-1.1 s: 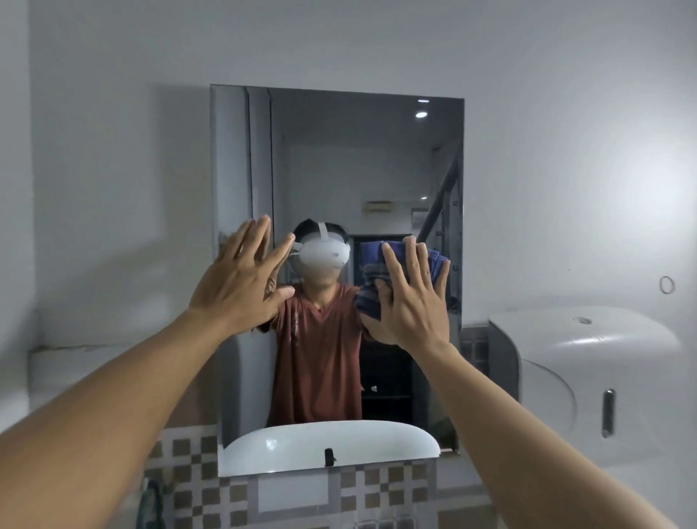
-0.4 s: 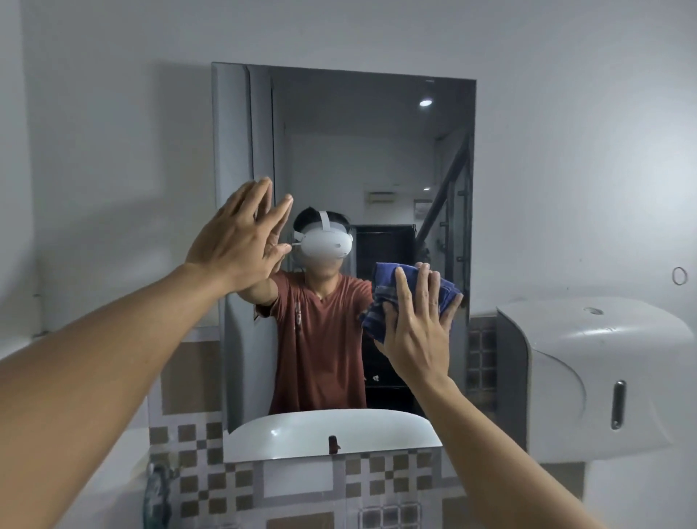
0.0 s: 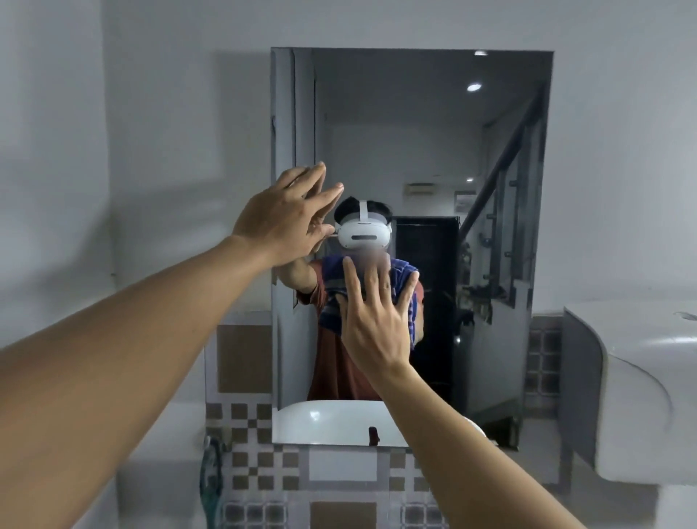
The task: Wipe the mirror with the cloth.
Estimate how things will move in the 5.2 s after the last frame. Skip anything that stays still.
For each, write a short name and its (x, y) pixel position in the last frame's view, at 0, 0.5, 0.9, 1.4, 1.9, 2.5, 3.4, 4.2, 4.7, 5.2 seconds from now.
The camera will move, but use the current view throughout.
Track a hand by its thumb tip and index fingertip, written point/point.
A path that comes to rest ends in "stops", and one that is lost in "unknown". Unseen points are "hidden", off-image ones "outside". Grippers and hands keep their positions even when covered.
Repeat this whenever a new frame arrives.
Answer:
blue plaid cloth: (370, 290) (317, 337) (380, 335) (476, 319) (485, 373) (394, 356) (399, 371) (484, 418) (448, 432) (374, 420)
left hand: (332, 228)/(336, 182) (326, 234)/(329, 185) (328, 291)/(324, 236) (341, 316)/(331, 243) (333, 301)/(328, 239) (320, 295)/(321, 242) (329, 318)/(329, 268) (335, 324)/(332, 274) (324, 317)/(323, 270) (322, 316)/(321, 269)
right hand: (342, 296)/(352, 261) (293, 357)/(288, 319) (361, 351)/(358, 313) (457, 325)/(467, 291) (465, 380)/(484, 348) (367, 366)/(378, 327) (389, 390)/(378, 347) (470, 423)/(490, 387) (433, 444)/(439, 402) (360, 431)/(355, 388)

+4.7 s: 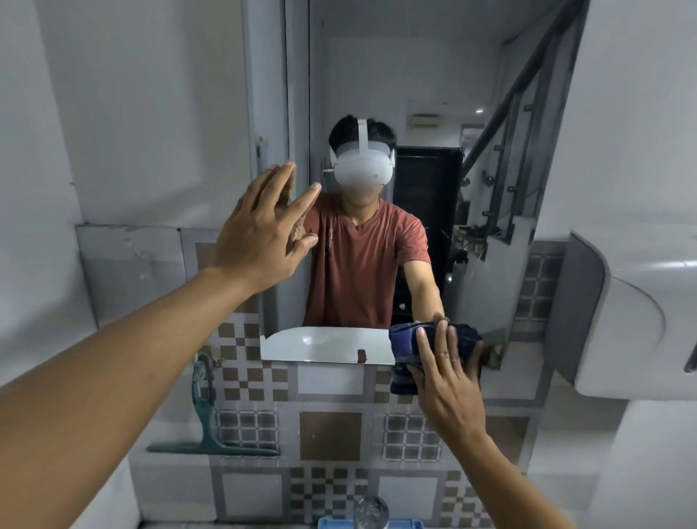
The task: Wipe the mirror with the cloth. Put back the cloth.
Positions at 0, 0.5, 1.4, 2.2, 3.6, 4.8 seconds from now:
blue plaid cloth: (433, 352) (361, 340) (283, 357) (176, 361) (128, 273) (133, 274)
left hand: (311, 235)/(309, 183) (308, 234)/(307, 182) (284, 242)/(292, 206) (165, 299)/(179, 309) (92, 235)/(120, 227) (111, 253)/(114, 225)
right hand: (418, 363)/(427, 325) (348, 351)/(343, 310) (263, 377)/(254, 347) (157, 359)/(190, 282) (148, 244)/(147, 241) (162, 258)/(123, 229)

